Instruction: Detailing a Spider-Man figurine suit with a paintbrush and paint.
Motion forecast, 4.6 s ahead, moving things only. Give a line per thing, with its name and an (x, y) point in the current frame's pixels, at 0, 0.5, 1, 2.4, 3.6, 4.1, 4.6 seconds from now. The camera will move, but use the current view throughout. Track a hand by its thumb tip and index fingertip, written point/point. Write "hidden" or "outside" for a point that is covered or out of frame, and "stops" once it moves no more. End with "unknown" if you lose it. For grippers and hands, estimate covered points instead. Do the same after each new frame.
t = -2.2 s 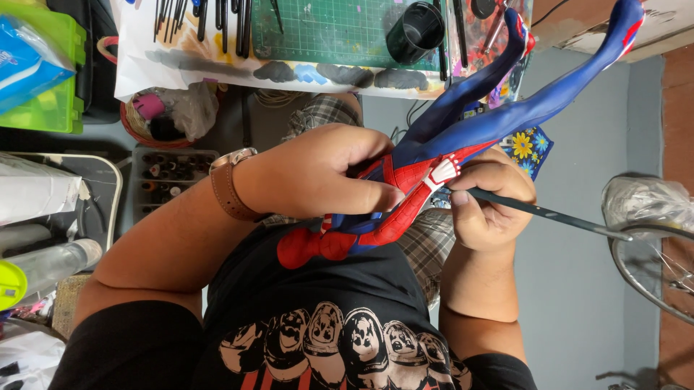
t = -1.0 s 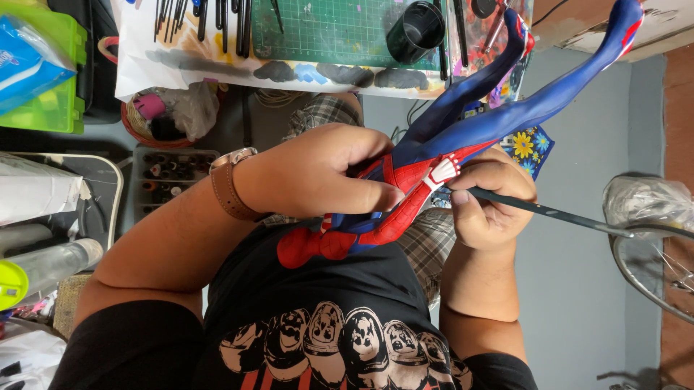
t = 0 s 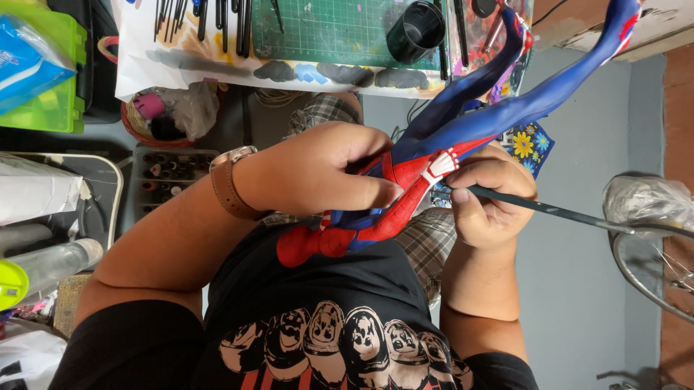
Spider-Man figurine: (421, 153) (428, 126) stops
left hand: (396, 192)/(363, 183) (397, 162)/(370, 175) (398, 165)/(379, 177) (397, 164)/(374, 175) (393, 164)/(354, 160) (395, 165)/(377, 177) (394, 164)/(372, 173)

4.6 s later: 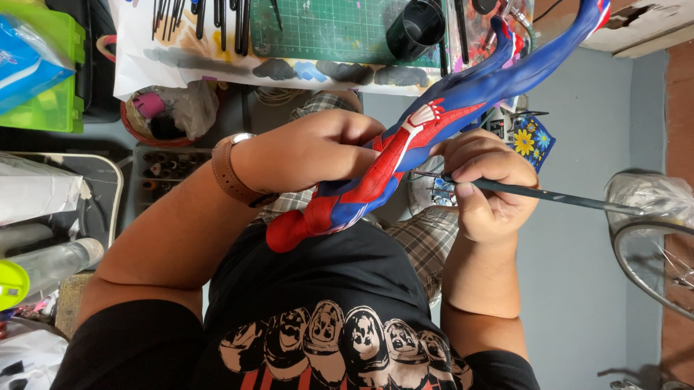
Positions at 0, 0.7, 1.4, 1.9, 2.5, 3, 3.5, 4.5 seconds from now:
Spider-Man figurine: (424, 122) (422, 126) (410, 185) (405, 174) (363, 118) (399, 153) (429, 175) (432, 157)
long dark-handled paintbrush: (527, 192) (535, 186) (567, 222) (557, 210) (564, 192) (596, 200) (611, 211) (586, 204)
left hand: (393, 162)/(370, 171) (392, 165)/(368, 173) (361, 214)/(392, 191) (363, 207)/(401, 175) (370, 160)/(371, 128) (385, 182)/(401, 148) (395, 203)/(392, 163) (403, 198)/(369, 169)
right hand: (459, 181)/(457, 179) (469, 181)/(467, 174) (492, 211)/(488, 205) (480, 206)/(486, 196) (519, 182)/(525, 176) (563, 186)/(564, 181) (602, 191)/(592, 194) (559, 187)/(565, 184)

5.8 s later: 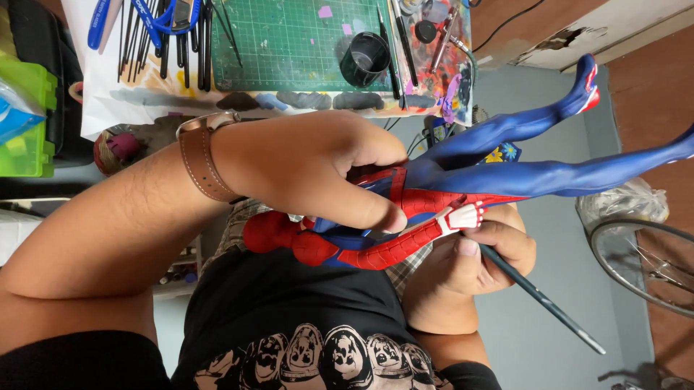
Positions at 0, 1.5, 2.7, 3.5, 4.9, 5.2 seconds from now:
Spider-Man figurine: (434, 182) (430, 186) (430, 187) (421, 200) (281, 128) (277, 144)
long dark-handled paintbrush: (514, 276) (492, 284) (493, 283) (511, 290) (464, 90) (433, 46)
left hand: (399, 220)/(347, 190) (394, 228)/(343, 185) (392, 222)/(346, 196) (374, 237)/(352, 208) (281, 190)/(286, 141) (288, 193)/(286, 163)
right hand: (470, 239)/(470, 239) (449, 235)/(446, 238) (450, 236)/(447, 245) (463, 249)/(463, 246) (447, 85)/(452, 83) (412, 50)/(414, 41)

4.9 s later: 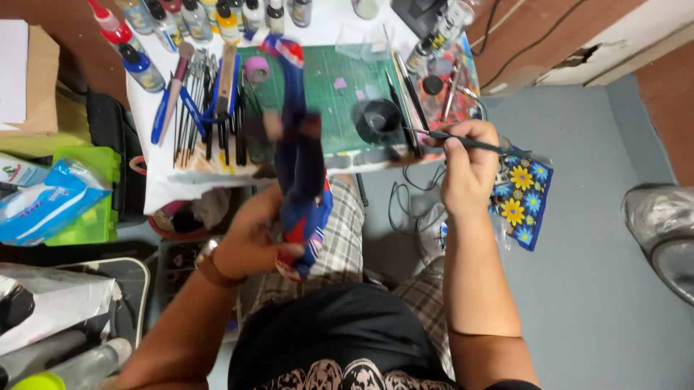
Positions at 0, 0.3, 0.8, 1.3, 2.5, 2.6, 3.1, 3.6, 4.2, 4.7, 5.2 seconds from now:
Spider-Man figurine: (301, 195) (300, 201) (311, 194) (318, 194) (375, 268) (379, 268) (385, 268) stops
long dark-handled paintbrush: (468, 142) (435, 104) (417, 107) (468, 130) (462, 282) (462, 283) (466, 278) (466, 276) stops
left hand: (304, 252)/(306, 205) (313, 247)/(310, 218) (317, 228)/(319, 224) (332, 226)/(337, 192) (383, 279)/(386, 256) (388, 274)/(387, 255) (388, 276)/(385, 242) (387, 275)/(385, 250) (391, 276)/(388, 244) (391, 277)/(388, 237) (389, 271)/(386, 243)
right hand: (452, 139)/(456, 136) (416, 109)/(417, 101) (396, 113)/(394, 106) (450, 128)/(446, 120) (426, 264)/(433, 256) (424, 263)/(431, 255) (426, 254)/(432, 247) (426, 252)/(432, 245) stops

